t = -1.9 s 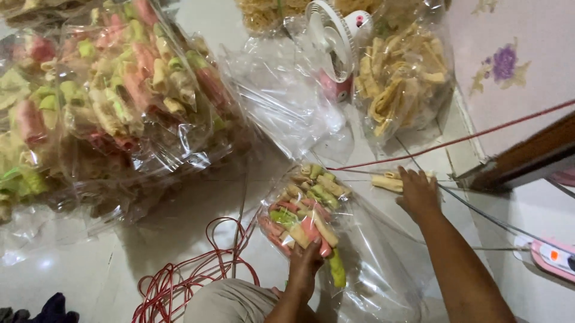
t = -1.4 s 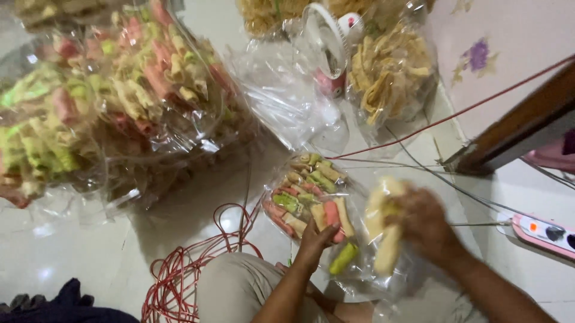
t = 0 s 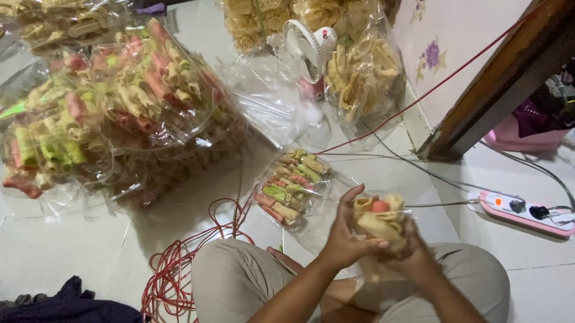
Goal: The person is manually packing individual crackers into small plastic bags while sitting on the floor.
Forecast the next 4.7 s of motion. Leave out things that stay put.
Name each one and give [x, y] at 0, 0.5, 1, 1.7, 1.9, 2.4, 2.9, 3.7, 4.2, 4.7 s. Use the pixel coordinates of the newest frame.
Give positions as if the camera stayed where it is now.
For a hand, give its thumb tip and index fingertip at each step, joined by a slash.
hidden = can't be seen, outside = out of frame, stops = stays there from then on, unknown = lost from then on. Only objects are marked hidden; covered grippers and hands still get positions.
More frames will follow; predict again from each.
small packet of pink, cream and green crackers: [377, 218] [442, 227] [435, 219] [444, 206] [414, 214] [375, 235] [328, 211] [325, 210] [330, 209] hidden
small packet of cream crackers with one green: [385, 235] [441, 242] [425, 229] [406, 222] stops
left hand: [385, 249]/[362, 186] [376, 252]/[377, 241] [373, 244]/[371, 233] [362, 211]/[364, 194] [359, 211]/[364, 187] [378, 219]/[368, 187] [381, 245]/[381, 215] [379, 256]/[388, 230] [378, 257]/[389, 228] [340, 197]/[344, 183]
right hand: [381, 262]/[396, 209] [456, 251]/[455, 205] [443, 242]/[446, 199] [436, 211]/[453, 195] [404, 218]/[418, 210] [354, 224]/[358, 217] [334, 229]/[329, 217] [326, 209]/[326, 206] [325, 216]/[329, 210] [350, 220]/[351, 218]

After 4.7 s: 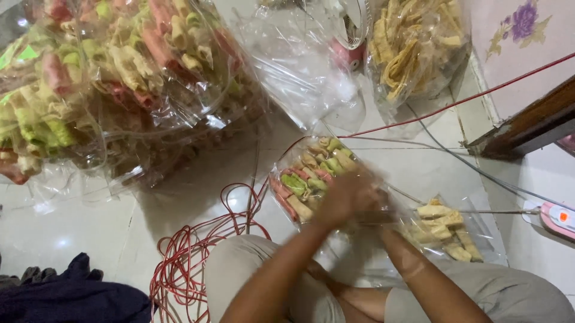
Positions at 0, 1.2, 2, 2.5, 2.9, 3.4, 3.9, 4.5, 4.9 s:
small packet of pink, cream and green crackers: hidden [362, 209] [353, 203] [343, 191] [344, 200] [340, 196] [344, 197] [344, 187] [344, 186]
clear plastic bag partly filled with cracker packets: [332, 196] [338, 204] [336, 205] [327, 206] [325, 211] [322, 207] stops
left hand: [374, 206]/[380, 187] [305, 191]/[302, 175] [334, 190]/[329, 169] [337, 186]/[331, 168] [390, 253]/[395, 240] [401, 256]/[406, 248] [401, 244]/[406, 242] [341, 189]/[333, 167] [348, 199]/[346, 178]
right hand: [373, 215]/[374, 212] [353, 218]/[372, 197] [353, 210]/[363, 201] [355, 218]/[355, 186] [343, 235]/[352, 200] [333, 228]/[349, 185] [339, 217]/[354, 190] [333, 212]/[358, 178] [341, 215]/[357, 192]

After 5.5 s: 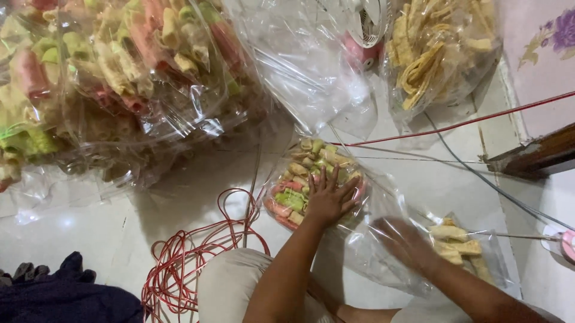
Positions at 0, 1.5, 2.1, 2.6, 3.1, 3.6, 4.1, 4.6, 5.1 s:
small packet of cream crackers with one green: [472, 262] [472, 262] [472, 262] [472, 262] [472, 262] [472, 262] [472, 262] [472, 262] [493, 269]
left hand: [360, 203]/[357, 177] [256, 200]/[256, 183] [252, 205]/[253, 199] [248, 187]/[246, 168] [340, 187]/[340, 167] [348, 200]/[349, 172] [349, 201]/[353, 174] [347, 193]/[352, 167] [354, 191]/[349, 162]
right hand: [377, 234]/[374, 227] [392, 252]/[383, 219] [356, 251]/[341, 227] [356, 263]/[346, 227] [352, 203]/[360, 190] [352, 200]/[347, 195] [396, 212]/[398, 183] [472, 248]/[461, 234] [482, 252]/[485, 213]

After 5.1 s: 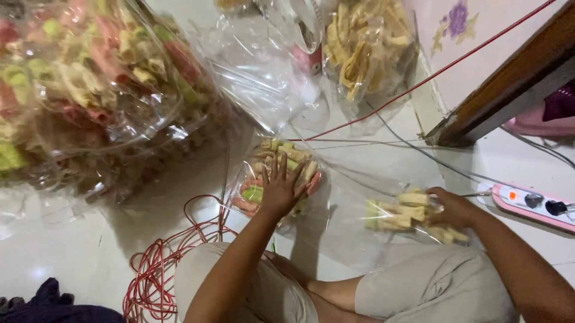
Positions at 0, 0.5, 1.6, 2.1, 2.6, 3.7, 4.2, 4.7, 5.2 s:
small packet of cream crackers with one green: [426, 226] [485, 247] [418, 312] [415, 318] [405, 308] [317, 209] [346, 246] [399, 317] [458, 303]
small packet of cream crackers with one green: [399, 212] [435, 225] [389, 274] [393, 276] [395, 274] [301, 191] [327, 218] [378, 283] [431, 273]
small packet of green, cream and pink crackers: hidden hidden hidden hidden [447, 236] [414, 204] [459, 223] stops
clear plastic bag partly filled with cracker packets: [298, 196] [288, 213] stops
left hand: [310, 185]/[304, 160] [387, 235]/[382, 206] [383, 269]/[371, 235] [378, 261]/[371, 230] [391, 264]/[357, 211] [301, 187]/[292, 178] [332, 217]/[330, 191] [369, 262]/[352, 210] [404, 244]/[389, 197]
right hand: [432, 225]/[428, 192] [469, 243]/[499, 191] [409, 242]/[406, 222] [408, 247]/[410, 215] [381, 272]/[398, 214] [420, 215]/[415, 177] [383, 223]/[391, 166] [375, 274]/[372, 221] [394, 259]/[410, 205]

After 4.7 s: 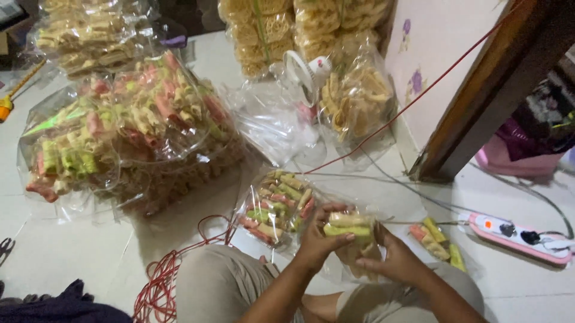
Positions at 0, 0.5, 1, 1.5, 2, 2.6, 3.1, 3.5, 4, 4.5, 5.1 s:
small packet of cream crackers with one green: [354, 235] [380, 229] [417, 233] [396, 247] [362, 222] [346, 210] [347, 213] [341, 211] [346, 212] [352, 211] [371, 224]
small packet of cream crackers with one green: [348, 229] [375, 224] [412, 241] [395, 254] [368, 231] [340, 208] [343, 209] [337, 209] [339, 209] [344, 206] [365, 220]
clear plastic bag partly filled with cracker packets: [287, 214] [287, 214] [300, 223] [305, 221] [307, 217] [308, 214] [310, 222] [308, 225] [310, 223] [312, 224] [317, 229]
left hand: [351, 239]/[340, 203] [375, 224]/[367, 196] [371, 264]/[373, 249] [371, 248]/[367, 232] [377, 245]/[374, 217] [381, 261]/[378, 226] [322, 199]/[318, 187] [327, 212]/[324, 196] [330, 214]/[328, 198] [332, 213]/[328, 198] [368, 219]/[368, 203]
right hand: [362, 266]/[361, 226] [377, 253]/[391, 215] [421, 258]/[427, 227] [401, 264]/[400, 236] [373, 235]/[376, 228] [349, 224]/[357, 209] [345, 223]/[355, 205] [338, 226]/[343, 204] [353, 234]/[339, 218] [366, 239]/[350, 228] [371, 238]/[380, 231]

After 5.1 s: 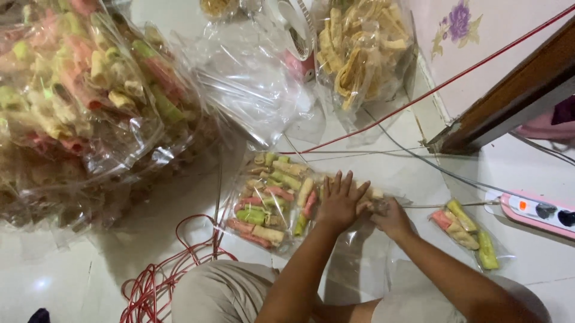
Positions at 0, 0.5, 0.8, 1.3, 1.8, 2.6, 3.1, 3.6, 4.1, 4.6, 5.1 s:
small packet of cream crackers with one green: [368, 197] [371, 191] [370, 192] [369, 191] [357, 181] [345, 185] stops
small packet of cream crackers with one green: [361, 193] [363, 186] [362, 187] [360, 186] [351, 179] [339, 181] stops
small packet of green, cream and pink crackers: [465, 231] [465, 231] [465, 231] [465, 231] [465, 231] [465, 231] [465, 231] [449, 217] [433, 203] [427, 281] [438, 297]
clear plastic bag partly filled with cracker packets: [305, 211] [305, 207] [304, 207] [303, 208] [295, 207] [295, 206] [298, 206] [298, 208] [291, 208] stops
left hand: [368, 202]/[369, 180] [367, 202]/[366, 179] [367, 201]/[367, 177] [368, 204]/[368, 179] [360, 200]/[361, 177] [360, 193]/[360, 172] [361, 191]/[360, 171] [359, 193]/[357, 171] [401, 208]/[378, 168] [416, 266]/[408, 229] [434, 305]/[416, 246]
right hand: [369, 215]/[378, 203] [375, 215]/[372, 201] [375, 205]/[379, 205] [382, 188]/[376, 185] [358, 197]/[363, 179] [367, 216]/[360, 215] [384, 239]/[379, 242] [440, 235]/[454, 199] [426, 219]/[449, 194] [413, 277]/[414, 240] [421, 272]/[421, 245]

